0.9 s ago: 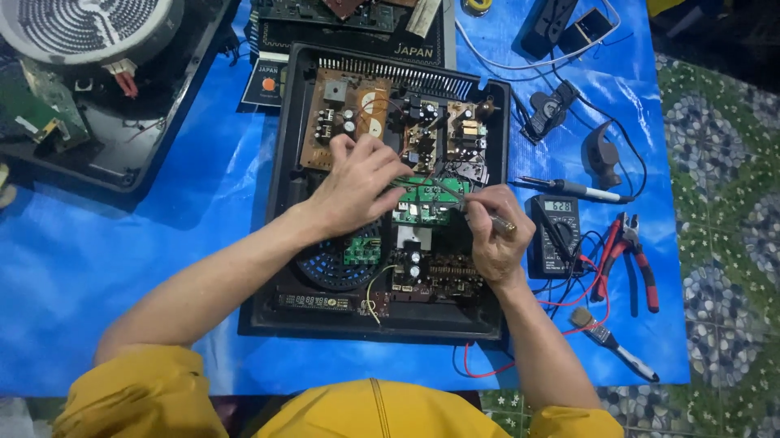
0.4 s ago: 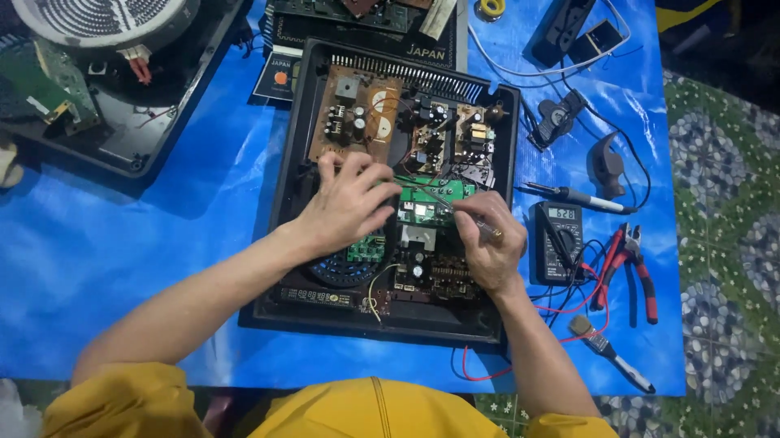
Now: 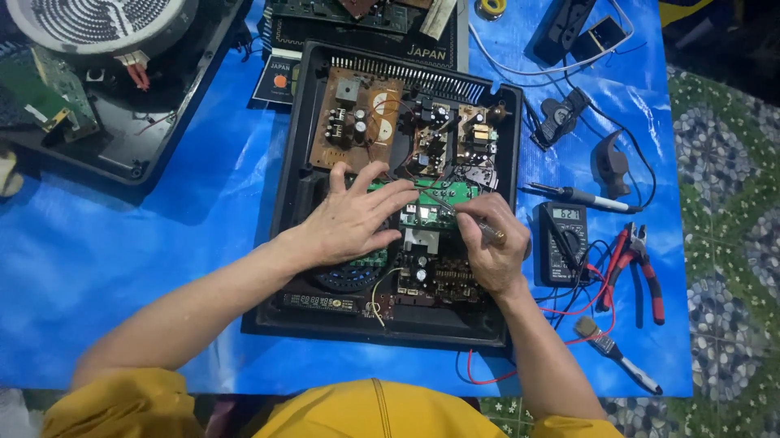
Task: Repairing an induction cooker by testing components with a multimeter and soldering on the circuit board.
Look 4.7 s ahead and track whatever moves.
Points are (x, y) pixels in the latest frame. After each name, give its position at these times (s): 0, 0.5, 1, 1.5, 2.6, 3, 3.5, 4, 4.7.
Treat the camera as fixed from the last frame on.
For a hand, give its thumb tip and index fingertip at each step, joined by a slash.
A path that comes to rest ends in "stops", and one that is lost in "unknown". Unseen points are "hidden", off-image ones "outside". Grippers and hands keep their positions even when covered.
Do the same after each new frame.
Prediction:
metal utility knife: (478, 223) (476, 223) (481, 222) (480, 222) (480, 222) (504, 224) (495, 226) (567, 256) (523, 240)
right hand: (459, 211)/(455, 206) (459, 212)/(456, 209) (465, 210)/(460, 209) (464, 209)/(460, 210) (465, 208)/(461, 209) (492, 202)/(483, 212) (474, 206)/(472, 216) (533, 214)/(529, 210) (537, 260)/(519, 232)

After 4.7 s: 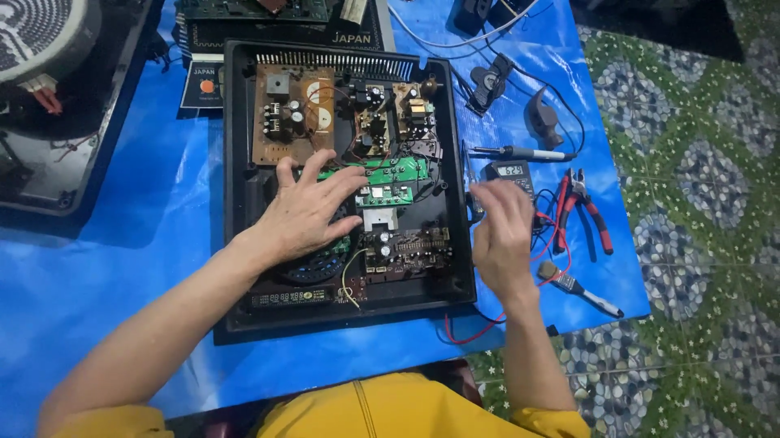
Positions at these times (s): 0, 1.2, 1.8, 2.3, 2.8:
black multimeter probe: hidden (523, 197) (416, 242) (314, 208) (283, 158)
red multimeter probe: (562, 196) (562, 196) (566, 188) (570, 190) (615, 155)
left hand: (359, 218)/(360, 182) (412, 249)/(432, 228) (399, 217)/(403, 217) (342, 200)/(338, 189) (310, 160)/(328, 155)
right hand: (487, 214)/(466, 191) (520, 198)/(528, 197) (562, 206)/(553, 194) (574, 198)/(573, 196) (656, 211)/(621, 171)

